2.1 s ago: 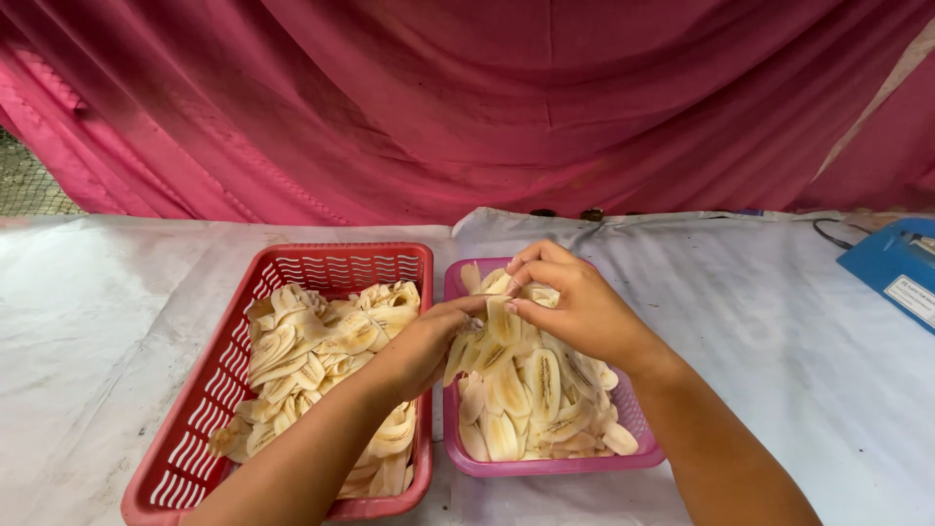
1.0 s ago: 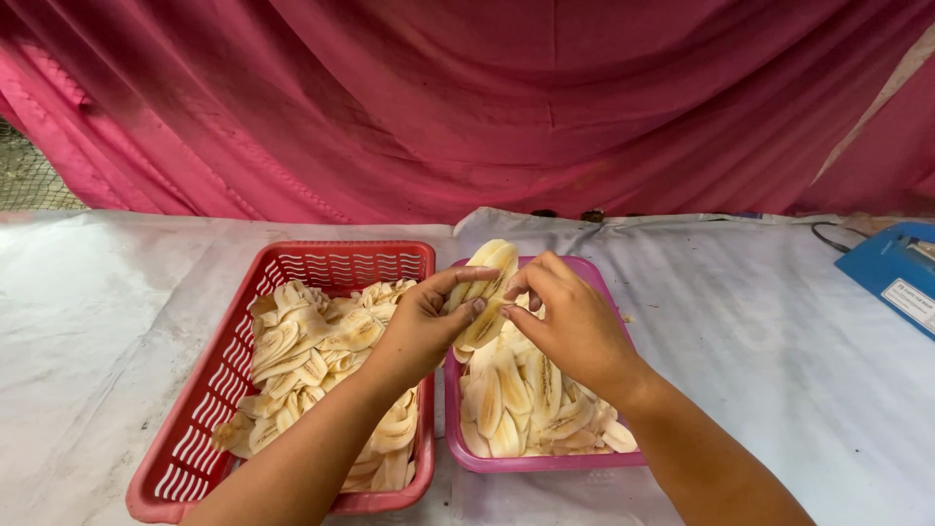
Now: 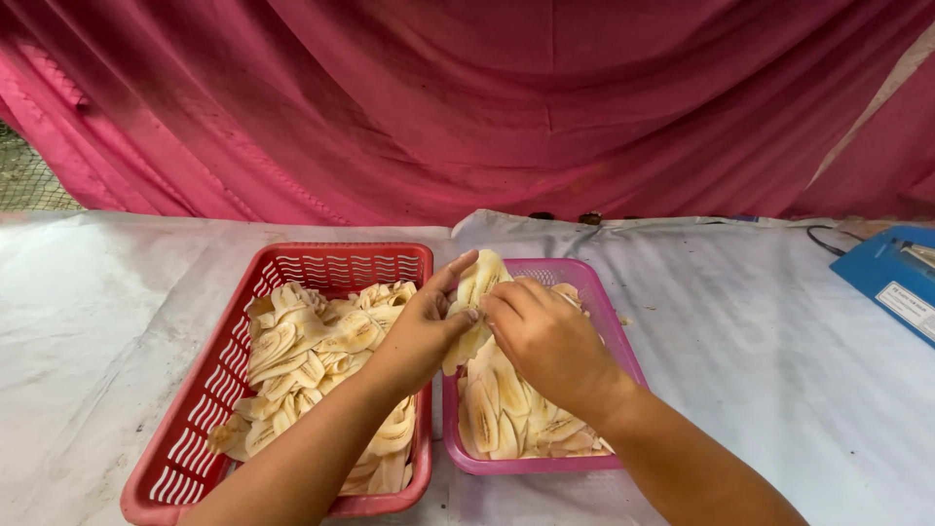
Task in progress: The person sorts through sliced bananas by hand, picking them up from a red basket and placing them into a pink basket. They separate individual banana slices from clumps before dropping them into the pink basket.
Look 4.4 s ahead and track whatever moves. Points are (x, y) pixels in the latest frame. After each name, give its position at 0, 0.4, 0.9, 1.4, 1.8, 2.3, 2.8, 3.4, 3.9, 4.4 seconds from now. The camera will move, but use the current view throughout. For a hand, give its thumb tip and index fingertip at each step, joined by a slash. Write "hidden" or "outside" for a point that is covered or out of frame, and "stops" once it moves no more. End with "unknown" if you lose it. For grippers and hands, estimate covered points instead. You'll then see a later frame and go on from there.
small clump of banana slices: (476, 300) (480, 303) (462, 292) (489, 309) (489, 314) (478, 316) (458, 288) (483, 313) (469, 304) (474, 312)
left hand: (474, 314)/(476, 256) (471, 324)/(477, 257) (449, 313)/(465, 259) (479, 326)/(502, 272) (483, 331)/(504, 275) (470, 336)/(496, 272) (452, 301)/(463, 256) (476, 306)/(493, 296) (458, 298)/(470, 261) (471, 314)/(473, 261)
right hand: (500, 325)/(490, 305) (515, 305)/(514, 287) (535, 347)/(522, 339) (512, 298)/(510, 279) (506, 307)/(508, 292) (503, 331)/(502, 322) (518, 331)/(509, 325) (505, 313)/(502, 285) (484, 340)/(483, 315) (496, 332)/(495, 319)

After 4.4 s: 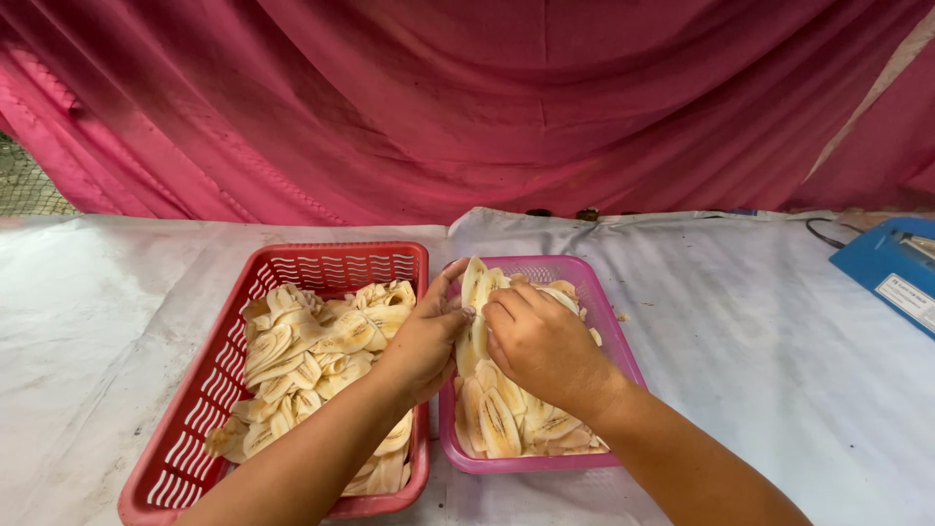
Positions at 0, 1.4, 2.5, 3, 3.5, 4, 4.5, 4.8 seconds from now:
small clump of banana slices: (472, 311) (473, 298) (499, 327) (496, 331) (476, 332) (481, 335) (473, 321) (471, 314)
left hand: (468, 313)/(470, 260) (460, 311)/(466, 259) (476, 351)/(504, 292) (479, 352)/(503, 291) (480, 353)/(474, 273) (476, 349)/(470, 264) (463, 329)/(480, 274) (462, 307)/(474, 286)
right hand: (493, 331)/(493, 317) (586, 265)/(582, 253) (538, 284)/(522, 269) (535, 280)/(524, 264) (493, 344)/(491, 325) (511, 318)/(502, 301) (598, 333)/(573, 317) (565, 358)/(558, 353)

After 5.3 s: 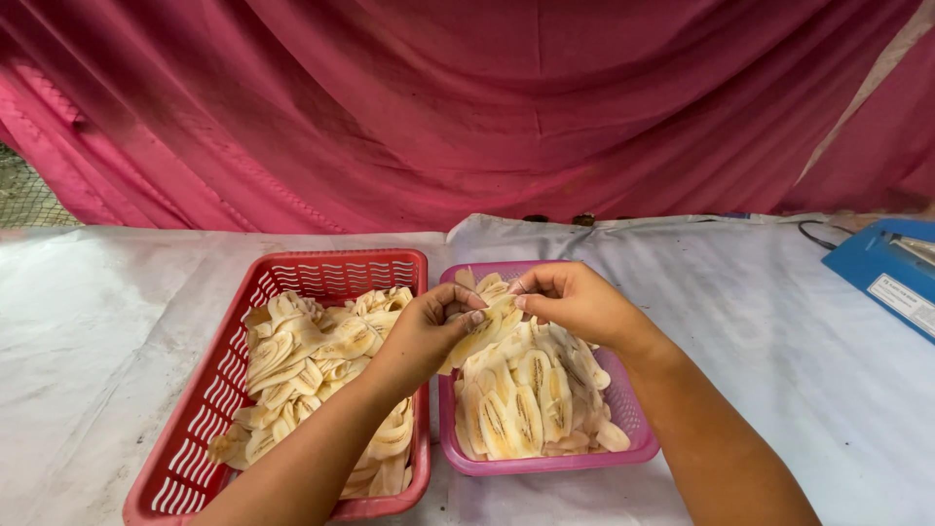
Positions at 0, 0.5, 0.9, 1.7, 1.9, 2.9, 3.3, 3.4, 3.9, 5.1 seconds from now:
small clump of banana slices: (485, 321) (473, 310) (463, 300) (494, 316) (496, 313) (483, 328) (485, 403) hidden hidden hidden
thick stack of banana slices: hidden hidden hidden hidden hidden hidden (399, 310) (399, 310) (397, 311) (486, 299)
oval banana slice: (501, 310) (526, 279) (584, 343) hidden hidden hidden hidden hidden hidden hidden
left hand: (480, 316)/(482, 312) (453, 286)/(457, 285) (447, 292)/(449, 274) (478, 317)/(485, 284) (475, 316)/(477, 283) (486, 322)/(466, 249) (386, 297)/(389, 265) (382, 317)/(384, 285) (381, 352)/(384, 329) (483, 294)/(495, 282)
right hand: (519, 303)/(510, 302) (558, 268)/(548, 267) (595, 315)/(583, 313) (524, 297)/(511, 286) (531, 293)/(518, 282) (499, 323)/(491, 317) (498, 382)/(484, 376) (500, 373)/(484, 364) (502, 366)/(486, 345) (501, 332)/(502, 308)

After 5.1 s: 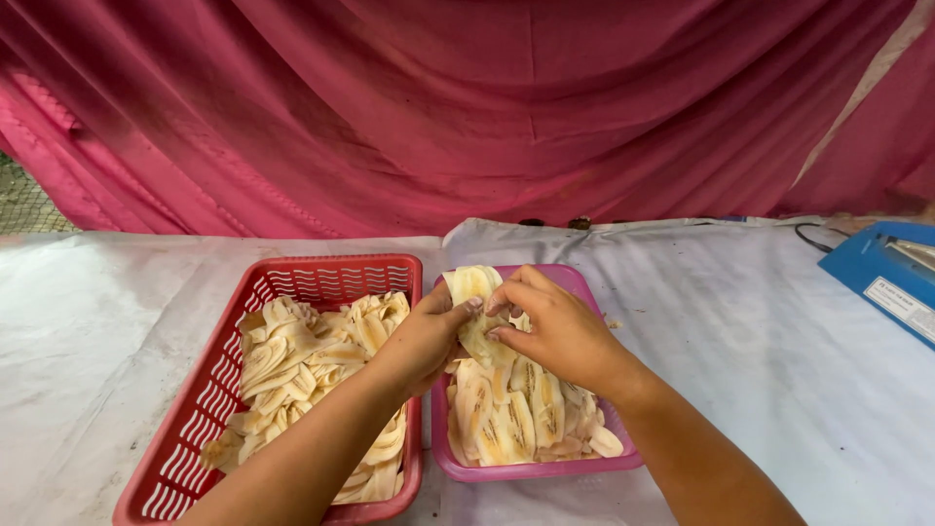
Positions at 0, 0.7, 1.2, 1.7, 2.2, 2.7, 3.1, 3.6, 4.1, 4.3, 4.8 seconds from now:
thick stack of banana slices: (478, 304) (444, 285) (462, 293) (448, 285) (452, 284) (451, 285) (454, 287) (469, 294) (460, 292) (465, 296) (477, 306)
yellow-centered banana slice: hidden hidden hidden hidden hidden hidden hidden (514, 289) (535, 426) (529, 407) (529, 407)
left hand: (476, 299)/(488, 287) (435, 287)/(446, 261) (456, 315)/(459, 272) (444, 304)/(443, 258) (457, 312)/(448, 264) (466, 321)/(446, 264) (467, 322)/(444, 263) (469, 324)/(459, 266) (457, 295)/(459, 263) (461, 301)/(464, 270) (476, 313)/(479, 280)
right hand: (493, 336)/(494, 312) (509, 379)/(505, 371) (487, 342)/(483, 317) (510, 402)/(511, 395) (480, 342)/(480, 321) (489, 336)/(486, 325) (486, 333)/(485, 324) (535, 283)/(528, 282) (544, 386)/(543, 385) (524, 336)/(525, 328) (498, 335)/(497, 311)

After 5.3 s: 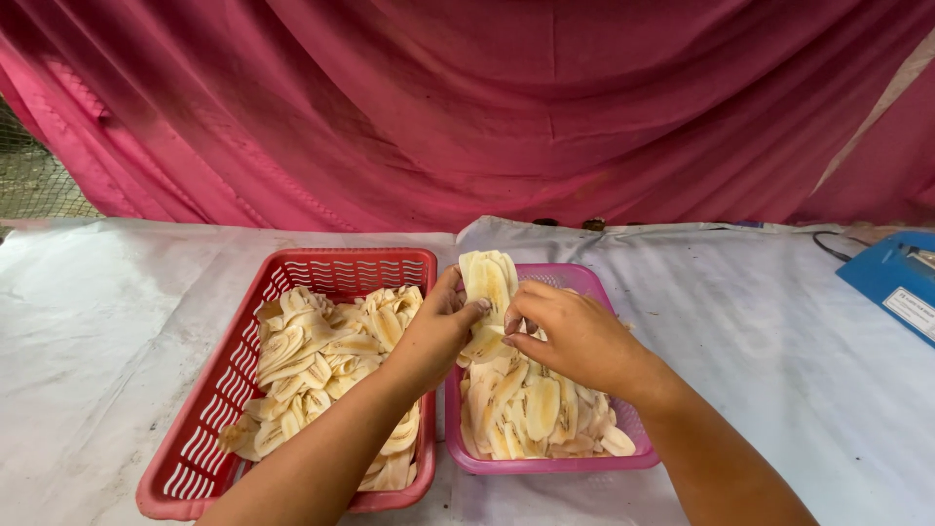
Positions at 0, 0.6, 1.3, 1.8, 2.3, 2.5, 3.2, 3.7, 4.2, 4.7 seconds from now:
thick stack of banana slices: (488, 297) (481, 286) (500, 311) (498, 310) (489, 294) (498, 297) (495, 292) (488, 297) (481, 292) (495, 305)
long banana slice: hidden hidden (499, 291) (521, 294) (543, 441) stops
left hand: (485, 301)/(486, 269) (473, 288)/(481, 260) (490, 308)/(503, 279) (487, 331)/(497, 265) (474, 317)/(471, 253) (480, 323)/(480, 255) (489, 319)/(485, 256) (475, 309)/(461, 257) (461, 297)/(452, 243) (480, 303)/(472, 250)
right hand: (509, 342)/(516, 328) (514, 338)/(505, 320) (517, 312)/(520, 303) (548, 287)/(546, 281) (553, 356)/(549, 351) (522, 302)/(518, 288) (503, 320)/(504, 309) (514, 319)/(509, 314) (542, 341)/(529, 318) (508, 306)/(517, 292)

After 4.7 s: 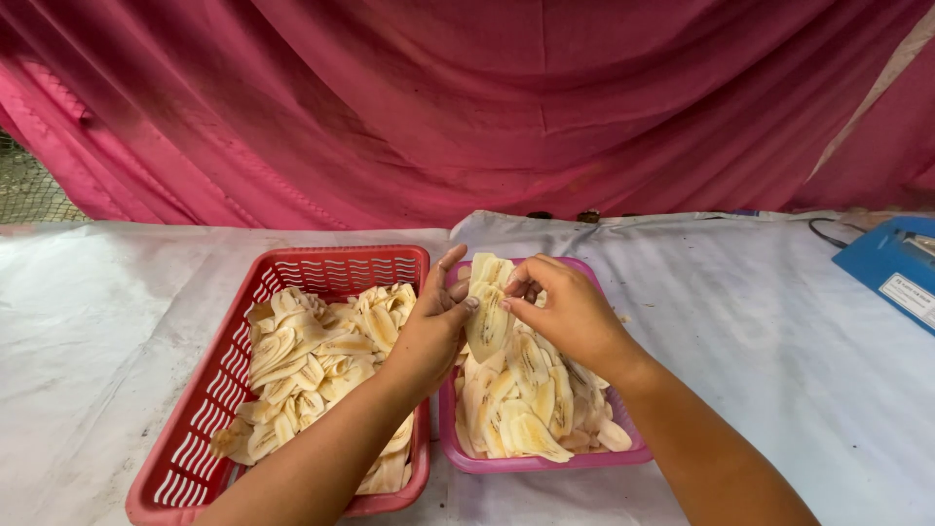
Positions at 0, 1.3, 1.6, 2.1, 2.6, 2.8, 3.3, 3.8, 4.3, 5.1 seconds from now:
thick stack of banana slices: (489, 304) (478, 302) (486, 312) (485, 325) (483, 324) (470, 302) (455, 298) (493, 326) (490, 324) (508, 327)
left hand: (474, 302)/(466, 249) (460, 295)/(452, 254) (464, 300)/(467, 262) (472, 304)/(477, 264) (476, 301)/(477, 259) (451, 283)/(452, 248) (441, 294)/(425, 250) (481, 321)/(479, 257) (481, 309)/(482, 265) (503, 331)/(506, 283)
right hand: (503, 305)/(512, 291) (614, 380)/(595, 371) (556, 339)/(545, 320) (490, 329)/(498, 308) (490, 333)/(499, 325) (513, 324)/(511, 314) (582, 325)/(576, 321) (521, 305)/(513, 279) (508, 311)/(509, 294) (525, 289)/(525, 282)

